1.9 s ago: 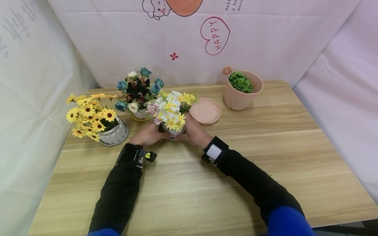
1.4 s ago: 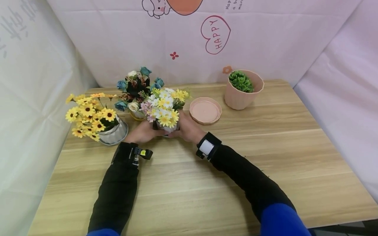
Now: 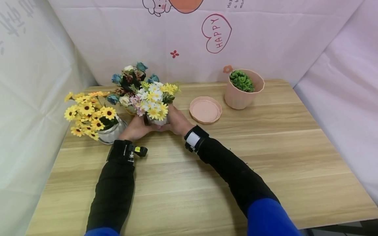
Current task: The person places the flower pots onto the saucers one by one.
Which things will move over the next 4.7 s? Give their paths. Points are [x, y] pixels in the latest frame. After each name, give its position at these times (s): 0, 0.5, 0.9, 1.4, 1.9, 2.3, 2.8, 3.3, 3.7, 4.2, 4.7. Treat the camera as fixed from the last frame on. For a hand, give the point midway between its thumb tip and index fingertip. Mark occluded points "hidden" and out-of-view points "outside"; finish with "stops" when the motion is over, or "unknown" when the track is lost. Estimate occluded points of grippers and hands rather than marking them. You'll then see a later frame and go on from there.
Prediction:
grey pot of white, yellow and pink daisies: [155, 106] [150, 103] [147, 101] stops
pot of blue and cream roses: [133, 88] [129, 86] [126, 85] stops
left hand: [160, 115] [154, 111] [150, 111] [150, 111] [153, 116] [157, 125] [172, 124] [195, 116] [203, 112] stops
right hand: [163, 113] [159, 111] [155, 110] [154, 109] [159, 111] [171, 110] [231, 89] [246, 97] stops

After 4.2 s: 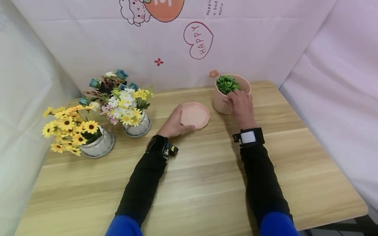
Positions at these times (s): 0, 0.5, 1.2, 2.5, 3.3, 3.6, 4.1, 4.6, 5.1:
pink saucer: [194, 116] [194, 116] [191, 121] [179, 136] [177, 137] hidden hidden hidden [177, 137]
pink pot with green plant: [231, 94] [231, 94] [231, 94] [231, 94] [223, 99] [219, 101] [211, 106] [208, 108] [204, 109]
left hand: [192, 114] [191, 115] [188, 121] [175, 135] [173, 137] unknown
right hand: [229, 99] [229, 99] [229, 99] [229, 100] [221, 107] [216, 110] [209, 117] [206, 119] [204, 121]

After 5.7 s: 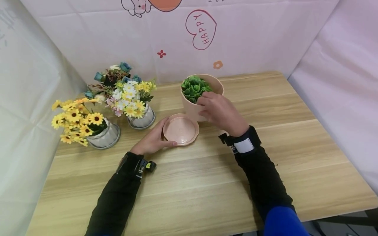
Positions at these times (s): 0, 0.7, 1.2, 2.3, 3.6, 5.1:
pink pot with green plant: [201, 97] [179, 115] [179, 118] [180, 117] [181, 112] hidden
left hand: [176, 129] [177, 127] [177, 127] [178, 121] [179, 115] unknown
right hand: [203, 112] [189, 131] [191, 133] [193, 118] [189, 113] unknown

